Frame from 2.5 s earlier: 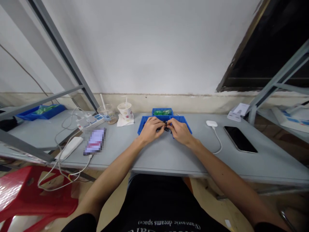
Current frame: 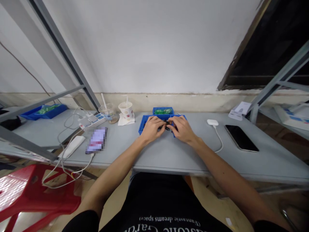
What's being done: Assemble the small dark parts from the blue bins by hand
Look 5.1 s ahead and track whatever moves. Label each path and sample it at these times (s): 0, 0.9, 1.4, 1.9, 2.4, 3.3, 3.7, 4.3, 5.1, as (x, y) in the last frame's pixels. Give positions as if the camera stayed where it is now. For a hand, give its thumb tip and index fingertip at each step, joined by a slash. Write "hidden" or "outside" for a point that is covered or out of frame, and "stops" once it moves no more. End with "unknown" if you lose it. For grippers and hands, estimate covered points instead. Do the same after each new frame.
small black wired part: (167, 122) (167, 123) (167, 123) (167, 122) (167, 123) (167, 123) (169, 122) (182, 114) hidden
right hand: (168, 125)/(167, 124) (168, 125)/(167, 125) (168, 125)/(167, 125) (167, 126)/(166, 122) (168, 125)/(166, 124) (168, 125)/(167, 127) (173, 120)/(172, 124) (185, 112)/(183, 115) (184, 112)/(181, 110)

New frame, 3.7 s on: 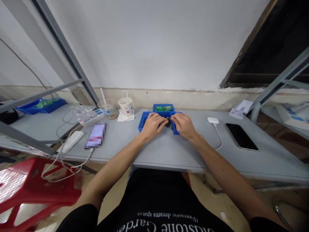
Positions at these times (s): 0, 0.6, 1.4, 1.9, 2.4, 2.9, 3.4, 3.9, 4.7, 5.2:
small black wired part: (169, 119) (183, 112) hidden hidden hidden hidden hidden hidden hidden hidden
left hand: (168, 122)/(168, 122) (166, 123)/(167, 123) (163, 123)/(165, 124) (164, 123)/(166, 125) (165, 125)/(166, 125) (163, 124)/(165, 126) (162, 124)/(164, 127) (166, 126)/(165, 125) (167, 122)/(167, 123) (165, 123)/(166, 123)
right hand: (173, 117)/(172, 121) (185, 109)/(183, 112) (185, 110)/(182, 107) (182, 111)/(179, 112) (180, 112)/(178, 113) (179, 113)/(177, 113) (178, 113)/(177, 114) (174, 117)/(173, 118) (170, 121)/(169, 124) (168, 123)/(168, 125)

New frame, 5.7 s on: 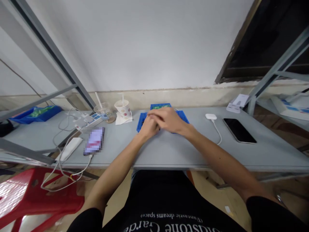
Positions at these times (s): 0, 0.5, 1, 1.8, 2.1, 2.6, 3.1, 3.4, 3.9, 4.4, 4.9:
small black wired part: (164, 119) (163, 119) (165, 119) (163, 119) (162, 119) (163, 119) (164, 118) (164, 118) (171, 107) hidden hidden
left hand: (161, 121)/(163, 122) (163, 119)/(164, 120) (162, 120)/(164, 121) (159, 120)/(160, 120) (160, 118)/(161, 121) (161, 119)/(163, 121) (162, 119)/(164, 120) (162, 119)/(164, 121) (168, 108)/(170, 110) (165, 115)/(167, 116) (165, 123)/(166, 124)
right hand: (151, 117)/(145, 117) (165, 121)/(163, 122) (167, 118)/(166, 120) (148, 116)/(141, 115) (164, 118)/(163, 118) (165, 117)/(165, 118) (166, 118)/(164, 118) (165, 119)/(164, 119) (173, 109)/(172, 108) (174, 112)/(176, 116) (176, 111)/(178, 115)

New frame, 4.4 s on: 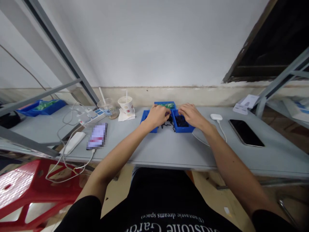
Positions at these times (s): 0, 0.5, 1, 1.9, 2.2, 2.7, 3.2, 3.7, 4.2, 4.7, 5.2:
left hand: (169, 114)/(171, 115) (169, 122)/(169, 123) (169, 117)/(170, 117) (167, 118)/(168, 119) stops
right hand: (179, 110)/(180, 115) (181, 110)/(182, 115) (172, 116)/(172, 116) (169, 118)/(168, 118) (169, 117)/(168, 117) (169, 117)/(168, 117) (169, 117)/(169, 118) stops

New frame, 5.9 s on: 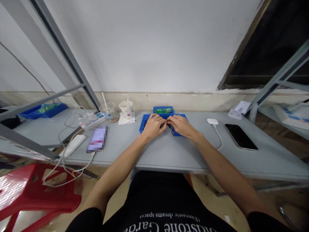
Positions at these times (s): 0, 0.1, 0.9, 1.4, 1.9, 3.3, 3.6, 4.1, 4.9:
right hand: (168, 122)/(168, 123) (168, 121)/(168, 124) (187, 109)/(184, 106) (185, 111)/(184, 109) (181, 113)/(180, 112) (169, 120)/(170, 122) stops

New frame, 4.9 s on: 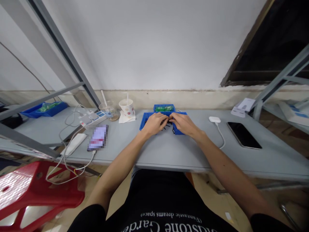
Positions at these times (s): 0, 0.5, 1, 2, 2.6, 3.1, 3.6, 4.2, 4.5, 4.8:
right hand: (170, 120)/(169, 121) (178, 113)/(175, 115) (182, 112)/(180, 113) (168, 122)/(168, 123) (172, 117)/(170, 119) (170, 117)/(172, 122) (171, 118)/(171, 121) stops

